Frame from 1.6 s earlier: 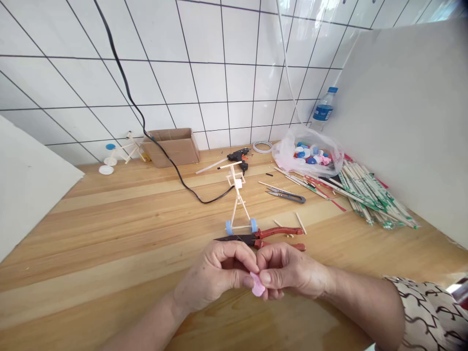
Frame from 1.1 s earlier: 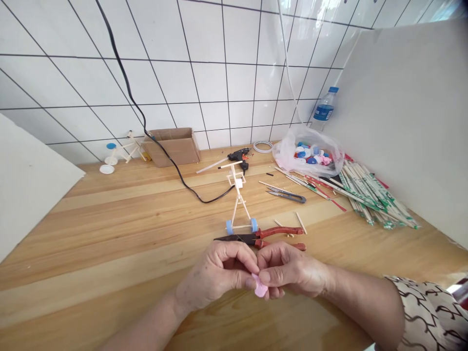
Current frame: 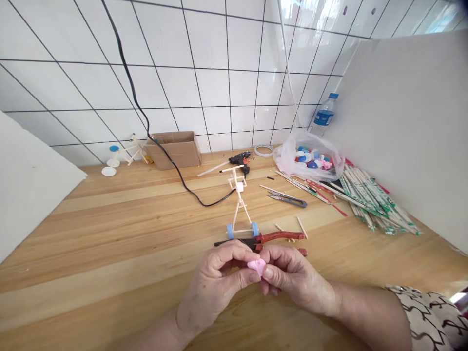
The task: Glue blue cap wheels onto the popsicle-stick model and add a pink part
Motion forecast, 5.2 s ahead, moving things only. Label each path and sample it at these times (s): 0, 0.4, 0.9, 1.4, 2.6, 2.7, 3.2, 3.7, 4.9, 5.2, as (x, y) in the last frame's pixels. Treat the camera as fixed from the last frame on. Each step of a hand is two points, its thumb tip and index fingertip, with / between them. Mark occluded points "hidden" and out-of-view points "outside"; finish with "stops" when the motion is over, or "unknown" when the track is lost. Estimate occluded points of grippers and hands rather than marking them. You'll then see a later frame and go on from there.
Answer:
left hand: (261, 273)/(264, 272) (257, 265)/(265, 263) (255, 268)/(267, 263) (258, 273)/(270, 264) (253, 257)/(257, 265) (254, 258)/(257, 262) (255, 252)/(255, 261) (255, 255)/(255, 261) (257, 256)/(262, 252) (258, 257)/(262, 261)
right hand: (261, 269)/(263, 280) (262, 271)/(262, 276) (262, 271)/(259, 274) (262, 267)/(263, 273) (260, 256)/(256, 274) (259, 258)/(257, 273) (257, 256)/(254, 270) (255, 259)/(254, 270) (257, 255)/(256, 270) (254, 259)/(257, 271)

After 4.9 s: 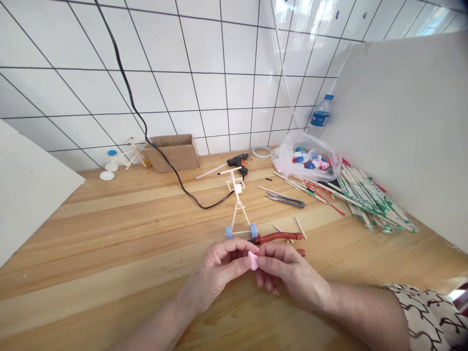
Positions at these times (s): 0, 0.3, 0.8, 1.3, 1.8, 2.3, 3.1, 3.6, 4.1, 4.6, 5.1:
small pink clay piece: (253, 260) (254, 262) (257, 266) (258, 260) (258, 266) (257, 259) (257, 258) (254, 258) (253, 251) (251, 246) (253, 250)
left hand: (255, 257)/(261, 253) (257, 259)/(260, 262) (260, 260)/(264, 270) (260, 261)/(265, 263) (259, 262)/(266, 267) (256, 259)/(260, 261) (255, 256)/(258, 254) (257, 255)/(256, 262) (252, 257)/(255, 254) (247, 253)/(252, 251) (247, 259)/(256, 254)
right hand: (255, 256)/(255, 271) (252, 260)/(256, 272) (253, 258)/(260, 273) (253, 261)/(259, 271) (256, 263)/(261, 270) (255, 262)/(258, 267) (254, 265)/(257, 268) (257, 248)/(257, 266) (258, 246)/(257, 261) (253, 255)/(252, 250) (256, 255)/(254, 258)

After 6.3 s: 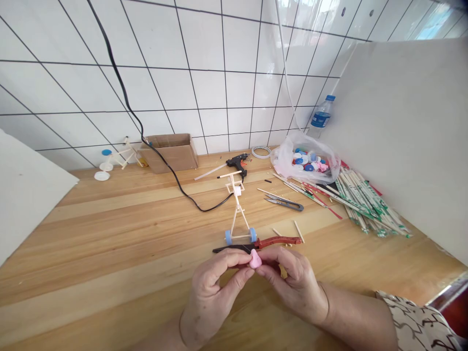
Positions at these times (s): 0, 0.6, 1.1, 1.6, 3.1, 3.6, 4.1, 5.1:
left hand: (250, 268)/(256, 263) (252, 272)/(262, 270) (251, 268)/(258, 269) (256, 260)/(257, 269) (256, 261)/(257, 267) (255, 259)/(257, 265) (253, 255)/(253, 262) (249, 254)/(254, 252)
right hand: (259, 267)/(257, 262) (260, 276)/(256, 273) (260, 271)/(255, 268) (259, 270)/(253, 265) (254, 266)/(255, 268) (252, 264)/(255, 266) (250, 259)/(254, 260) (253, 254)/(255, 267)

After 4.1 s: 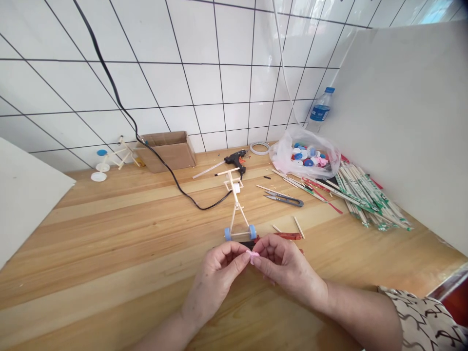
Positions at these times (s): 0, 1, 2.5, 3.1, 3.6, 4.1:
left hand: (252, 252)/(252, 260) (248, 251)/(253, 249) (249, 256)/(250, 257) (251, 261)/(255, 261) (251, 261)/(259, 253) (250, 254)/(256, 255)
right hand: (249, 257)/(254, 257) (252, 251)/(255, 264) (255, 251)/(256, 256) (253, 254)/(256, 258) (255, 251)/(258, 255) (258, 247)/(254, 258)

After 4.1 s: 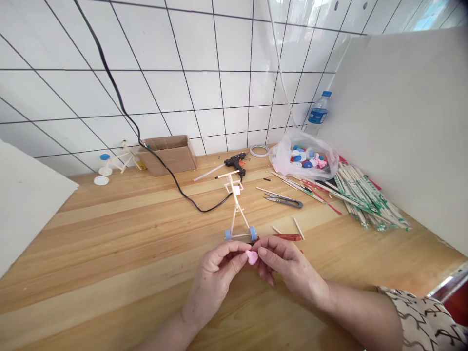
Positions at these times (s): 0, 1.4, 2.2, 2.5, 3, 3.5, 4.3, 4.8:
small pink clay piece: (252, 256) (252, 260) (249, 256) (253, 257) (252, 258) (252, 254) (268, 221) (268, 222)
left hand: (251, 255)/(256, 256) (256, 261)/(254, 261) (252, 255)/(249, 254) (250, 256)/(251, 250) (251, 254)/(252, 258) (251, 252)/(252, 254) (233, 212)/(230, 213) (243, 215)/(242, 218)
right hand: (258, 248)/(254, 259) (253, 254)/(260, 263) (255, 263)/(256, 253) (251, 263)/(254, 259) (251, 269)/(253, 262) (249, 264)/(251, 257) (264, 223)/(268, 223) (264, 222)/(267, 223)

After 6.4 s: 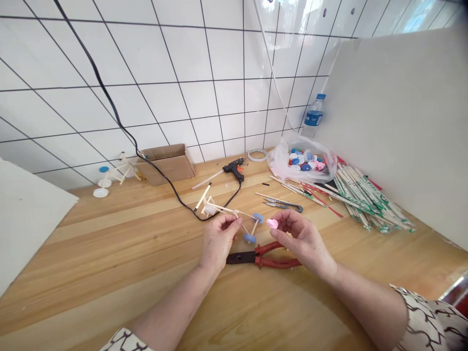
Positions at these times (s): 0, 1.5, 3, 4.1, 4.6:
small pink clay piece: (272, 223) (246, 204) (238, 214) stops
wooden stick tricycle model with blue wheels: (235, 213) (231, 212) (227, 216) stops
left hand: (246, 218)/(242, 223) (236, 210)/(236, 212) (235, 213)/(234, 218) stops
right hand: (270, 227)/(272, 224) (243, 207)/(246, 204) (241, 219)/(235, 214) (244, 219)/(237, 217) (246, 221)/(235, 218)

